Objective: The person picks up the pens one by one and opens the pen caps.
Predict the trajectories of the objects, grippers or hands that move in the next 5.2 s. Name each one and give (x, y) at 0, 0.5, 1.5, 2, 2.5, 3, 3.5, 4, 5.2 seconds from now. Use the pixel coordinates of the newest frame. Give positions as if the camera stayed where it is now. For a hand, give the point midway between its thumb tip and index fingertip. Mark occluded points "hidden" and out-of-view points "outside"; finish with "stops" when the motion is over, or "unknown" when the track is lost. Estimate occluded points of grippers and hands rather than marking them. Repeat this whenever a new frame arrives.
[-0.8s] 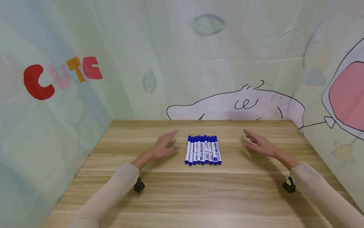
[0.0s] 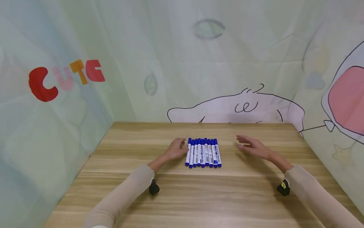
white marker pen with blue end: (188, 154) (188, 154) (178, 151) (178, 151) (186, 148) (195, 150) (197, 150) (198, 150) (188, 144)
blue pen cap: (189, 141) (190, 140) (185, 138) (190, 144) (199, 145) (208, 148) (211, 149) (211, 149) (232, 141)
left hand: (181, 144) (181, 149) (175, 146) (176, 148) (183, 148) (191, 150) (194, 150) (196, 150) unknown
right hand: (230, 140) (230, 141) (233, 141) (233, 141) (227, 142) (214, 145) (206, 146) (203, 149) unknown

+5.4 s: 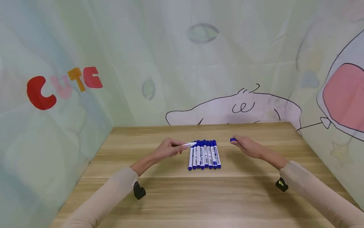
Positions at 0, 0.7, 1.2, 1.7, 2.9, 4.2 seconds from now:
white marker pen with blue end: (185, 146) (184, 147) (178, 149) (174, 148) (175, 154) (172, 147)
blue pen cap: (233, 140) (226, 141) (230, 145) (234, 142) stops
left hand: (181, 145) (181, 142) (174, 145) (170, 145) (170, 152) (171, 142)
right hand: (223, 143) (218, 143) (221, 146) (226, 144) (229, 148) (228, 147)

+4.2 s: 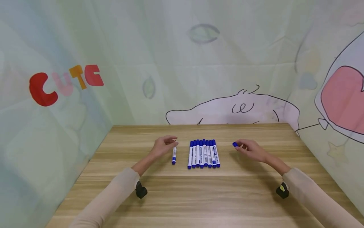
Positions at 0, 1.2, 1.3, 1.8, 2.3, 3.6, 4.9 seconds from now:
blue pen cap: (235, 144) (239, 135) (238, 135) (241, 142) (242, 141) hidden (242, 142)
left hand: (171, 140) (185, 149) (185, 149) (188, 150) (188, 150) (184, 149) (185, 149)
right hand: (227, 147) (230, 136) (230, 136) (232, 143) (233, 141) (224, 141) (218, 148)

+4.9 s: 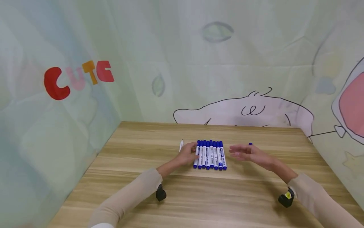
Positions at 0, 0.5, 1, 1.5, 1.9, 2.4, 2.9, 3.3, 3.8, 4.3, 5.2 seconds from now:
white marker pen with blue end: (197, 156) (196, 156) (191, 150) (195, 149) (202, 155) (204, 155) (205, 156) (207, 155) (207, 156) (199, 153) (185, 148)
blue pen cap: (198, 143) (198, 144) (198, 141) (206, 142) (215, 152) (217, 155) (220, 156) (220, 155) (221, 156) (228, 153) (239, 148)
left hand: (191, 149) (190, 151) (189, 148) (193, 148) (198, 155) (200, 155) (202, 156) stops
right hand: (225, 150) (228, 149) (227, 150) (224, 149) (220, 148) (216, 149) (210, 151) (209, 158) (212, 161) unknown

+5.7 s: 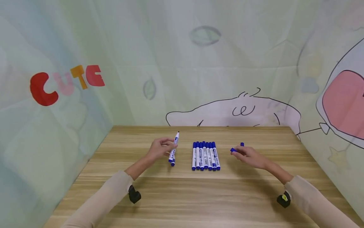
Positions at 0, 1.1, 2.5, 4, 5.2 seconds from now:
white marker pen with blue end: (175, 147) (168, 154) (168, 154) (171, 154) (172, 146)
blue pen cap: (233, 150) (235, 151) (234, 152) (235, 153) (241, 145)
left hand: (169, 143) (164, 149) (163, 148) (164, 149) (182, 147)
right hand: (225, 154) (227, 155) (226, 155) (226, 155) (232, 147)

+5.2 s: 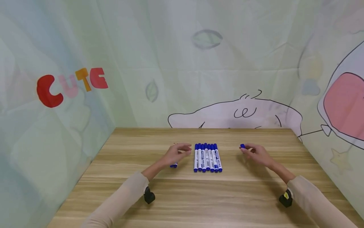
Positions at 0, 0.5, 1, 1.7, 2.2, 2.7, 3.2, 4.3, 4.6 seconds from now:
blue pen cap: (243, 146) (250, 142) (249, 145) stops
right hand: (234, 149) (240, 142) (239, 145) (237, 146) (238, 143) (242, 144) (232, 144) (219, 149) (219, 150)

